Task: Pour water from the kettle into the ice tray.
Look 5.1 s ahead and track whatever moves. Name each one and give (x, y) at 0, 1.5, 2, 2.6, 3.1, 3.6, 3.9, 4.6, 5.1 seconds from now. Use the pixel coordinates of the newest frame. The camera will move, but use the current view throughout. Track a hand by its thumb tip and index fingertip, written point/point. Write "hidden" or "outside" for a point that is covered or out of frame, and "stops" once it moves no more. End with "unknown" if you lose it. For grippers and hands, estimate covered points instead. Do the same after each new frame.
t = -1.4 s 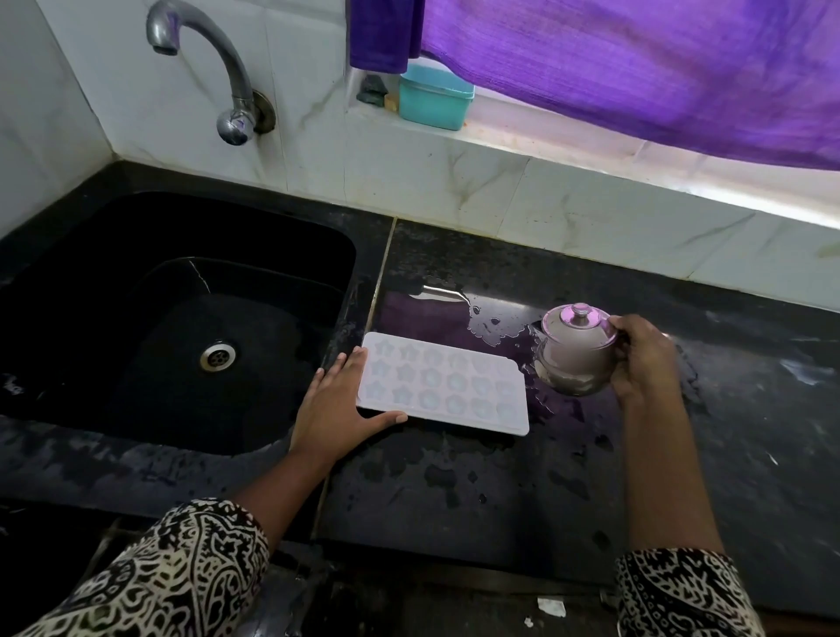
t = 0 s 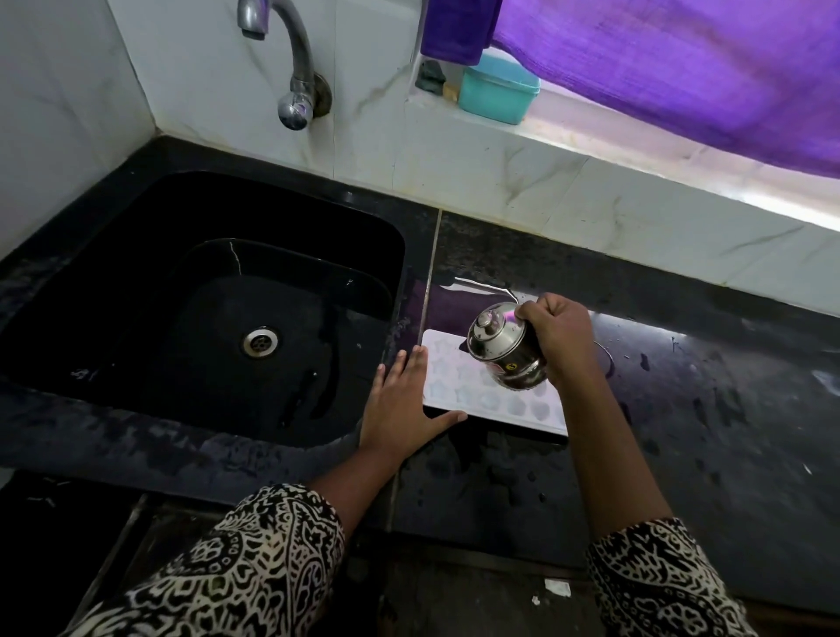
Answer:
small steel kettle with lid: (508, 345) (507, 340) (507, 339) (522, 342) (534, 345) stops
right hand: (520, 310)/(536, 321) (520, 301)/(531, 313) (519, 299)/(532, 312) (542, 307)/(557, 314) (543, 306)/(563, 318) (545, 304)/(567, 317) (543, 306)/(558, 316) stops

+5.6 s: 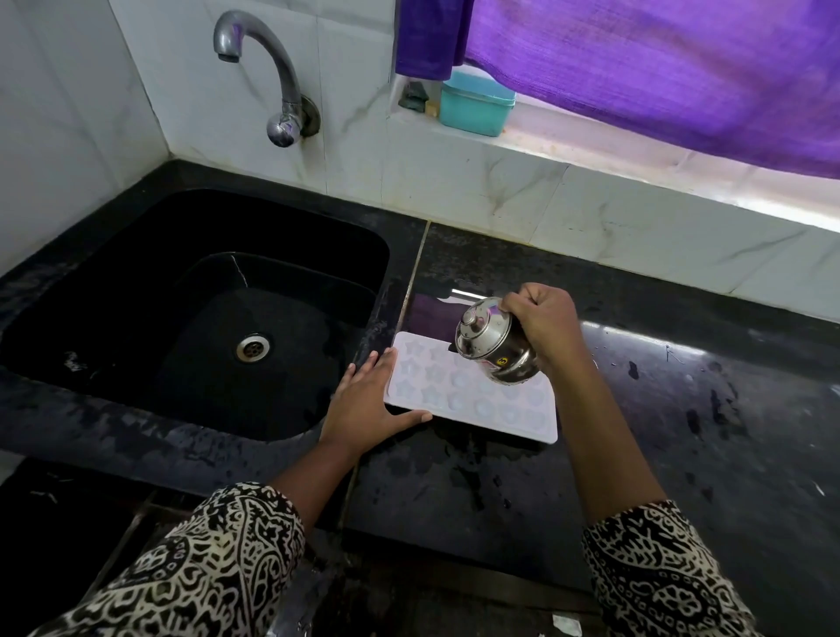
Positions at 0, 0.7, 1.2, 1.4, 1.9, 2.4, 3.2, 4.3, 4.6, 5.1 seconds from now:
small steel kettle with lid: (497, 340) (525, 352) (526, 351) (528, 349) (528, 343) (527, 340) (527, 338) (530, 341) (547, 350) (559, 363)
right hand: (504, 301)/(517, 311) (538, 315)/(555, 323) (535, 313)/(552, 324) (536, 311)/(549, 323) (538, 305)/(548, 317) (539, 299)/(554, 313) (535, 295)/(550, 309) (543, 301)/(560, 313) (569, 313)/(585, 324) (568, 323)/(585, 338)

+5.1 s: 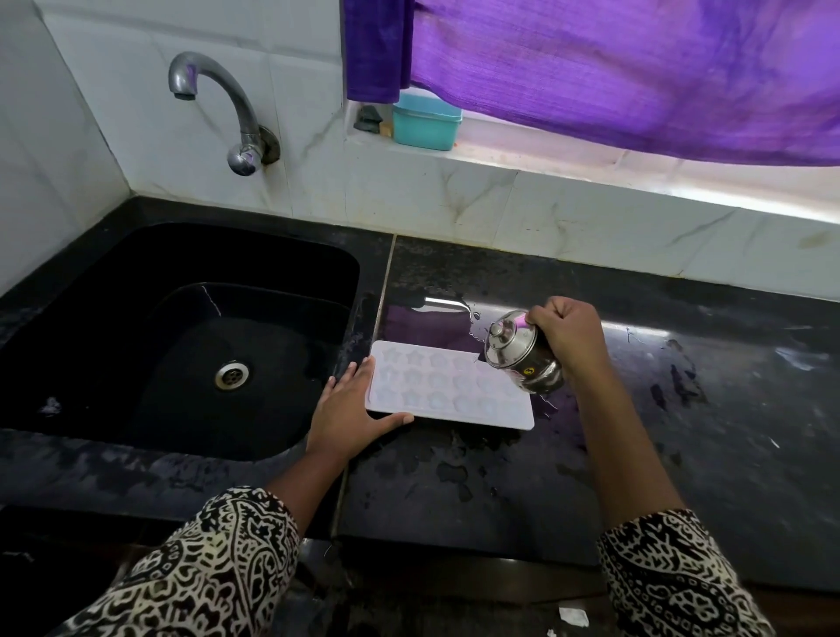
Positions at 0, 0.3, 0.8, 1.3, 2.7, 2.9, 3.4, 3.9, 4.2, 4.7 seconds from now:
small steel kettle with lid: (525, 351) (529, 347) (534, 343) (536, 338) (552, 366) (554, 363) (559, 354) stops
right hand: (529, 313)/(545, 324) (534, 308)/(548, 320) (539, 304)/(558, 316) (542, 296)/(561, 308) (564, 330)/(581, 341) (561, 326)/(587, 336) (567, 317)/(589, 329) (567, 314)/(589, 326) (569, 315)/(587, 327) (583, 325)/(593, 329)

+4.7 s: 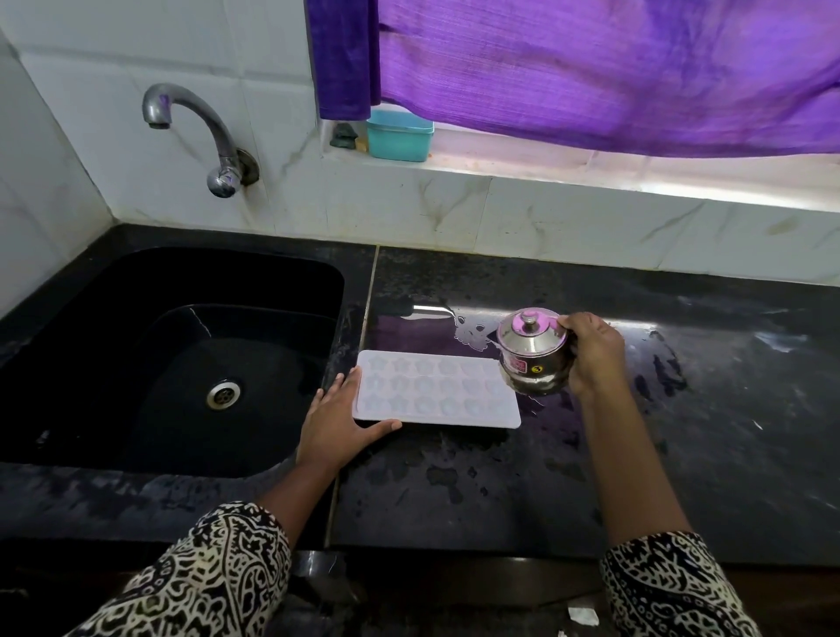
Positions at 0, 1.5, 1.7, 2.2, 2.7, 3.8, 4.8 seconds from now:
small steel kettle with lid: (534, 351) (560, 374) (557, 370) (555, 364) (552, 360) (554, 359) (555, 354)
right hand: (558, 321)/(567, 325) (574, 347)/(595, 358) (567, 340)/(592, 350) (563, 335)/(588, 344) (565, 331)/(582, 340) (569, 328)/(583, 336) (569, 321)/(587, 331)

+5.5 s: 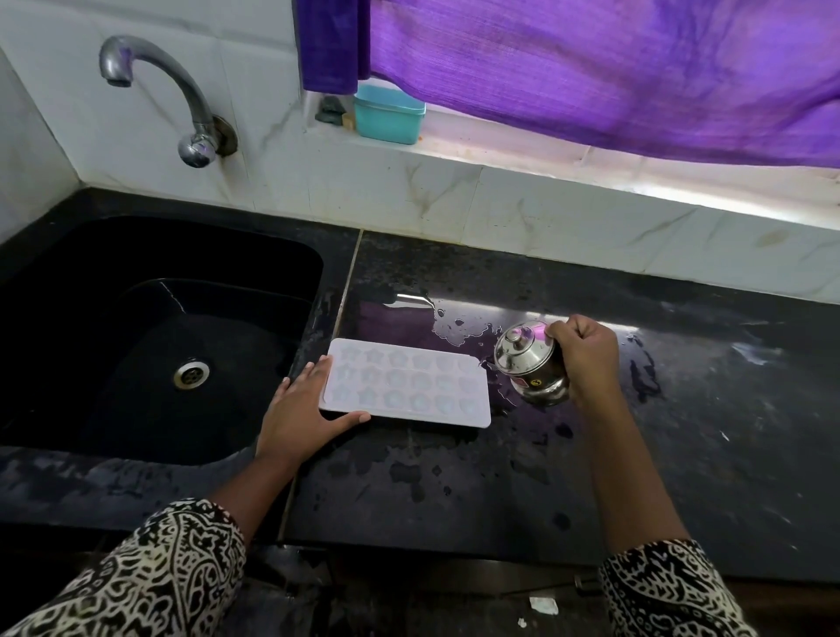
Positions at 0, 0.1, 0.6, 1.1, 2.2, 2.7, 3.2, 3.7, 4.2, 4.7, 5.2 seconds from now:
small steel kettle with lid: (532, 360) (532, 361) (528, 363) (517, 347) (388, 346) (381, 344) (383, 343) (385, 346) stops
right hand: (549, 327)/(564, 340) (549, 326)/(566, 340) (545, 329)/(563, 342) (546, 319)/(554, 322) (397, 311)/(415, 319) (385, 305)/(404, 315) (389, 305)/(402, 315) (390, 307)/(401, 317) (391, 311)/(402, 320) (399, 316)/(415, 324) (396, 310)/(411, 321)

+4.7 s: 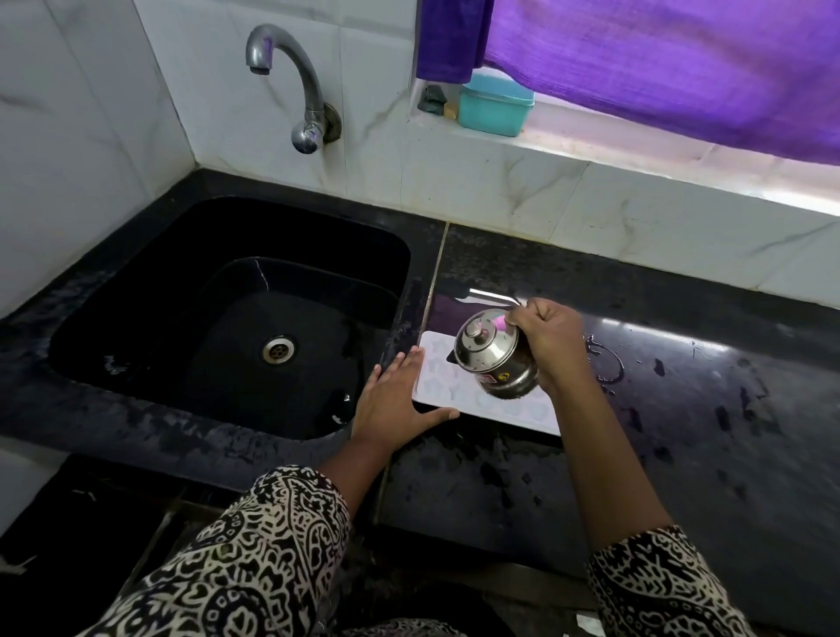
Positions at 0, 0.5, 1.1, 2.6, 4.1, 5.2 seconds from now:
small steel kettle with lid: (496, 352) (497, 351) (518, 358) (531, 358) (557, 371) (560, 375)
right hand: (507, 316)/(528, 327) (506, 310)/(524, 324) (534, 324)/(554, 334) (539, 320)/(557, 332) (576, 334)/(594, 346) (573, 337)/(592, 351)

